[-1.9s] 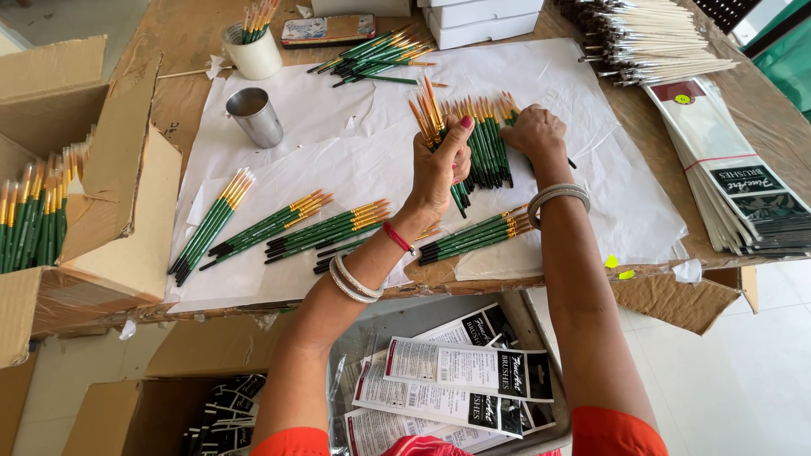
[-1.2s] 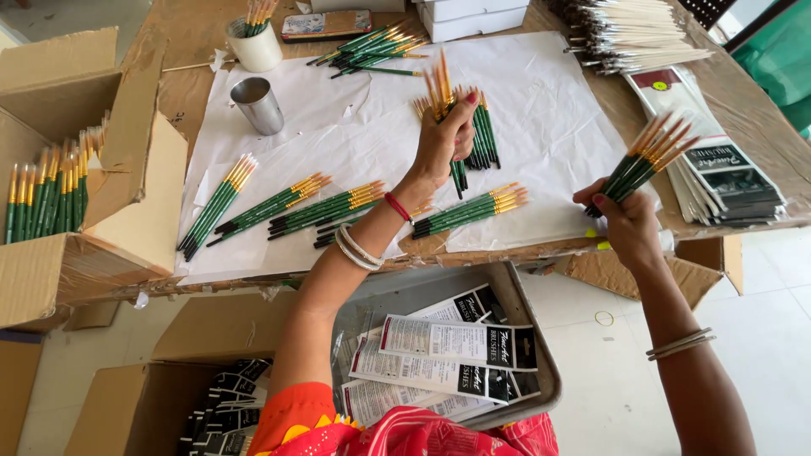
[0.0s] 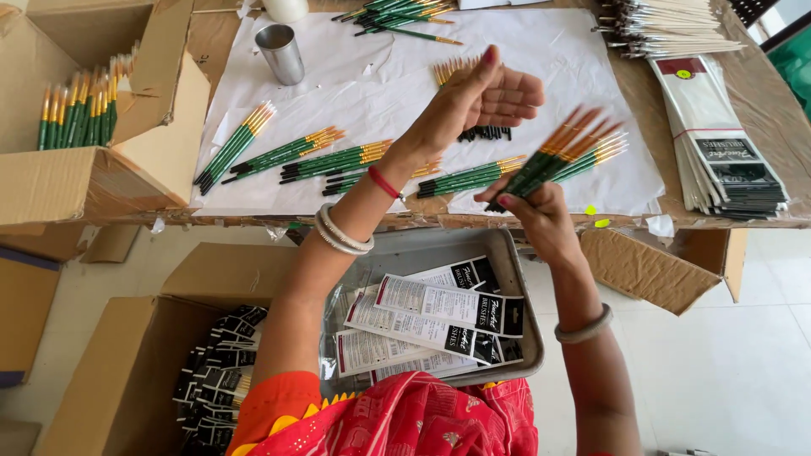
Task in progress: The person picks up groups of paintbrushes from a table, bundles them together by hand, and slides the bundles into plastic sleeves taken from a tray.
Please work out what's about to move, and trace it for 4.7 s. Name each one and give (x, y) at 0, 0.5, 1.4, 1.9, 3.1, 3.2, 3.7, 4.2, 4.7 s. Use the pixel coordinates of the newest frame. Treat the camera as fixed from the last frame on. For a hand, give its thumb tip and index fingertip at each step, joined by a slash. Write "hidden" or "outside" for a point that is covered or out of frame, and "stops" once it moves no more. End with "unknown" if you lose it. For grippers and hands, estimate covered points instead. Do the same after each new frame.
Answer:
bundle of green paintbrushes: (547, 162) (480, 147) (473, 147) (476, 143) (481, 140) (483, 142) (483, 143) (444, 145) (501, 296)
left hand: (497, 65)/(536, 90) (505, 143)/(507, 126) (492, 139)/(507, 124) (464, 137)/(462, 130) (509, 136)/(509, 125) (509, 136)/(507, 125) (499, 130)/(507, 118) (472, 124)/(464, 156) (471, 281)/(497, 303)
right hand: (503, 197)/(494, 193) (456, 193)/(448, 189) (456, 195)/(448, 186) (455, 196)/(447, 184) (458, 197)/(451, 189) (458, 198)/(451, 190) (460, 197)/(450, 190) (452, 212)/(459, 182) (474, 326)/(484, 302)

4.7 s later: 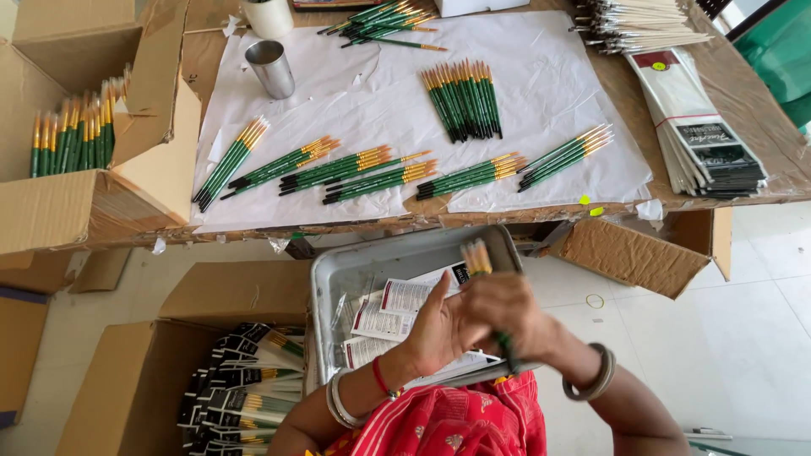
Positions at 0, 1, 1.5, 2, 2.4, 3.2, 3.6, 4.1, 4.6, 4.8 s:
bundle of green paintbrushes: (492, 304) (456, 404) (445, 401) (480, 312) (520, 313) (518, 284) (518, 283) (493, 246) (433, 268) hidden
printed plastic sleeve: (412, 298) (412, 298) (412, 298) (447, 332) (424, 324) (422, 293) (436, 298) (423, 269) (418, 283) (417, 283)
left hand: (461, 289)/(488, 310) (441, 291)/(439, 284) (449, 306)/(441, 285) (463, 309)/(460, 308) (373, 312)/(371, 291) (435, 315)/(423, 273) (422, 324)/(432, 309) (429, 307)/(435, 287) (424, 288)/(420, 275) (425, 286)/(424, 272)
right hand: (466, 336)/(474, 310) (424, 382)/(447, 394) (416, 388)/(440, 399) (473, 321)/(480, 296) (499, 328)/(499, 326) (465, 293)/(460, 283) (464, 277)/(460, 280) (448, 266)/(453, 264) (442, 272)/(447, 205) (460, 276)/(448, 242)

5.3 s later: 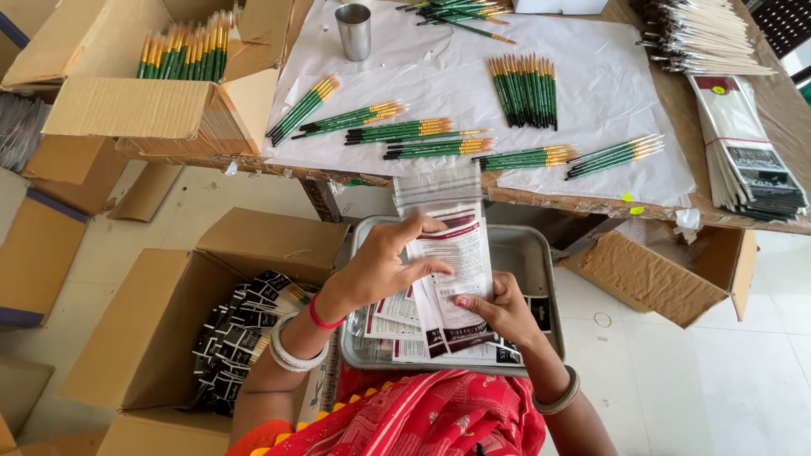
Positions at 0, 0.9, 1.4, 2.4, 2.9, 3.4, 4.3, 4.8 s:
bundle of green paintbrushes: (613, 156) (613, 156) (613, 156) (708, 127) (571, 242) (485, 203) hidden hidden
printed plastic sleeve: (449, 269) (441, 319) stops
printed plastic sleeve: hidden (436, 223) (425, 266) (429, 247) (459, 218) (439, 224) (459, 233) (456, 268)
left hand: (446, 266)/(441, 233) (443, 254)/(449, 223) (429, 298)/(432, 288) (435, 273)/(438, 266) (463, 251)/(476, 232) (453, 239)/(449, 229) (454, 245)/(446, 240) (401, 228)/(408, 198)
right hand: (459, 301)/(455, 288) (469, 248)/(461, 230) (489, 233)/(480, 220) (688, 104)/(687, 115) (549, 212)/(527, 240) (463, 180)/(452, 170) (453, 275)/(460, 246) (458, 289)/(450, 283)

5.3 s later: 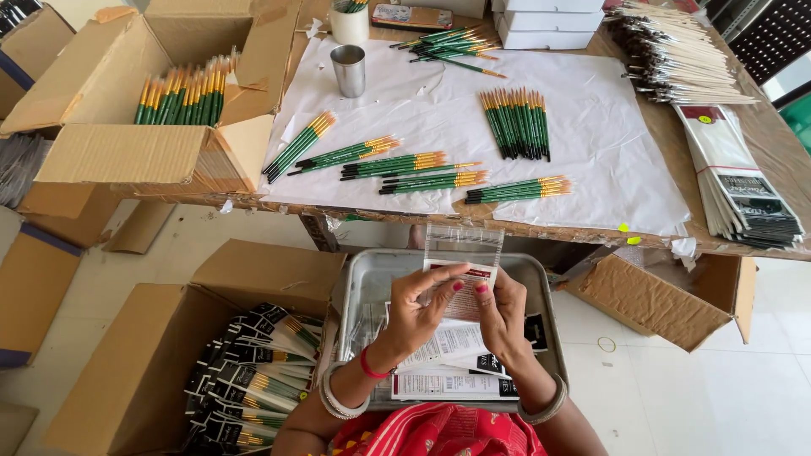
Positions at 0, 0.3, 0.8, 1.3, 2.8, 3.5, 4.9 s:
bundle of green paintbrushes: (517, 191) (517, 191) (517, 191) (515, 200) (483, 217) (455, 225) hidden
printed plastic sleeve: (461, 269) (447, 291) (408, 302) (405, 296) (444, 270) (440, 276) (469, 295)
left hand: (459, 287)/(464, 265) (456, 327)/(456, 296) (398, 318)/(395, 310) (410, 325)/(409, 316) (456, 281)/(447, 271) (453, 274)/(446, 268) (455, 297)/(471, 249)
right hand: (476, 287)/(462, 272) (475, 283)/(468, 299) (459, 310)/(451, 314) (518, 208)/(516, 193) (474, 187)/(471, 200) (460, 295)/(464, 250) (466, 320)/(465, 306)

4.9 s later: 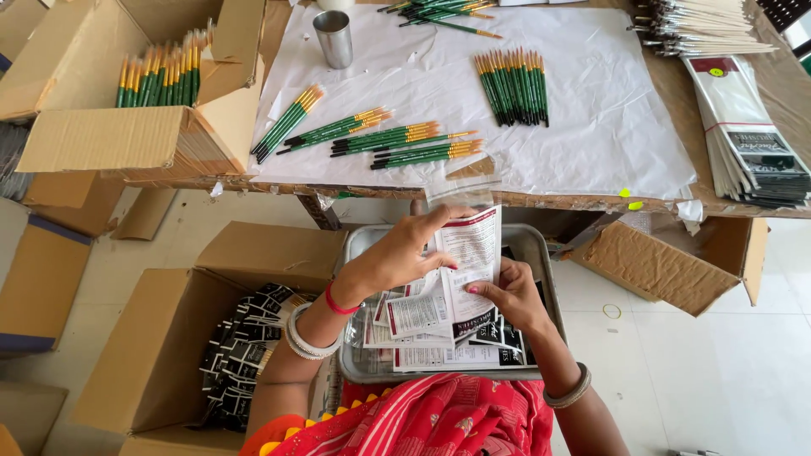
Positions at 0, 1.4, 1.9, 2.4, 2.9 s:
bundle of green paintbrushes: (427, 152) (425, 157) (432, 161) (531, 157) (457, 197)
printed plastic sleeve: (469, 260) (425, 298) stops
printed plastic sleeve: (418, 308) (390, 258) (385, 260) (361, 230) (369, 220)
left hand: (457, 264)/(472, 214) (421, 310)/(421, 299) (420, 308)/(423, 295) (412, 266)/(415, 245) (421, 239)/(404, 226)
right hand: (471, 289)/(469, 275) (441, 172)/(447, 141) (423, 166)/(421, 153) (524, 135)/(511, 177) (420, 193)/(437, 221)

